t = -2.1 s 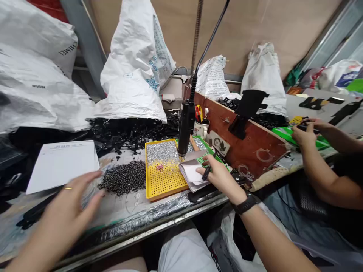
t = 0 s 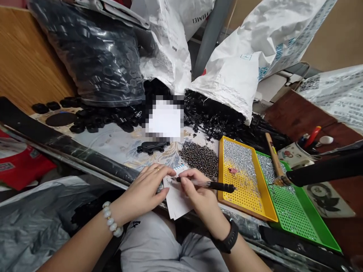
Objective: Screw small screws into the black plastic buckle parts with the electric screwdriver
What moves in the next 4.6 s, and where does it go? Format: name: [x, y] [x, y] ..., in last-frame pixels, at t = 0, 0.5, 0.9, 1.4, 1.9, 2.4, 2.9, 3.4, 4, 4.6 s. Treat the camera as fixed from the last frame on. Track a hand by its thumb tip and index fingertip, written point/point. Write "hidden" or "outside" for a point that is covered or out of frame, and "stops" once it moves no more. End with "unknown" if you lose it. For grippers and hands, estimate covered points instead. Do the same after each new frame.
black ballpoint pen: [204, 184] [198, 197] [197, 196] [200, 194] [197, 194] [197, 195] [202, 194] [200, 194] [202, 192] [207, 194]
right hand: [182, 179]/[180, 181] [176, 187]/[173, 194] [176, 187]/[174, 195] [176, 186]/[174, 193] [175, 187]/[172, 192] [176, 186]/[174, 193] [180, 184]/[177, 192] [180, 184]/[178, 191] [182, 182]/[179, 191] [188, 185]/[186, 191]

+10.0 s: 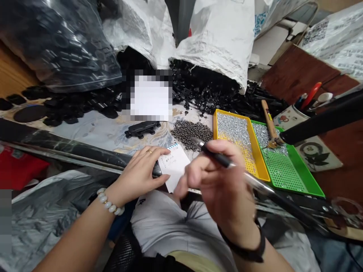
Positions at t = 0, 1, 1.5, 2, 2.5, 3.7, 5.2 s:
black ballpoint pen: [250, 179] [199, 173] [196, 172] [195, 172] stops
right hand: [218, 169]/[197, 149] [176, 166]/[171, 165] [175, 169]/[172, 174] [173, 170]/[171, 175] [172, 170]/[170, 175] [173, 170]/[172, 176] [175, 169]/[171, 172]

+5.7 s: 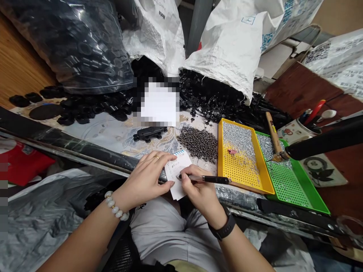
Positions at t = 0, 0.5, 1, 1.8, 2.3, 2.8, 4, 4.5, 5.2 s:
black ballpoint pen: [204, 178] [204, 179] [210, 176] [207, 178] [214, 175] stops
right hand: [185, 175]/[181, 180] [186, 174]/[182, 179] [191, 171]/[186, 175] [189, 173]/[184, 176] [193, 171]/[188, 169] [190, 172]/[186, 172] [192, 172]/[187, 173] stops

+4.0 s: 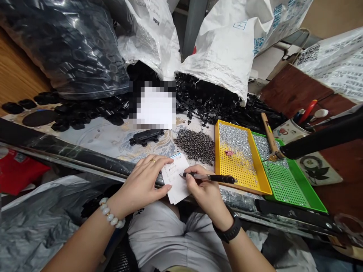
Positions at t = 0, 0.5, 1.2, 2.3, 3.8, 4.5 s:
small white spiral notepad: [176, 178] [177, 179] [177, 178] [177, 179] [200, 213] [184, 185]
black ballpoint pen: [209, 177] [210, 177] [210, 177] [207, 172] [229, 231] [232, 217]
left hand: [167, 182]/[172, 163] [167, 182]/[172, 163] [167, 182]/[172, 163] [167, 183]/[176, 163] [186, 211]/[200, 186] [175, 179]/[182, 169]
right hand: [189, 175]/[184, 176] [190, 175]/[186, 176] [191, 174]/[187, 177] [190, 170]/[185, 168] [219, 202]/[220, 195] [211, 186]/[209, 171]

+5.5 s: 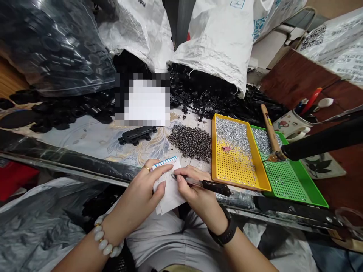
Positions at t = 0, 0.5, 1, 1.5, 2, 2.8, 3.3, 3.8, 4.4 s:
small white spiral notepad: [168, 186] [169, 186] [169, 186] [169, 184] [201, 198] [257, 238] [272, 234] [199, 193] [160, 178]
black ballpoint pen: [202, 184] [208, 184] [209, 185] [200, 197] [243, 232] outside outside [223, 217] [185, 184]
left hand: [161, 181]/[171, 167] [162, 181]/[170, 166] [161, 181]/[171, 166] [163, 177]/[159, 154] [186, 199]/[186, 183] [252, 262]/[242, 235] [279, 260]/[253, 234] [191, 206]/[184, 176] [153, 187]/[157, 172]
right hand: [179, 177]/[172, 177] [184, 178]/[178, 181] [185, 179]/[180, 183] [186, 175]/[189, 162] [219, 192]/[222, 177] [281, 241]/[283, 221] [298, 234]/[297, 214] [221, 186]/[224, 165] [160, 177]/[157, 186]

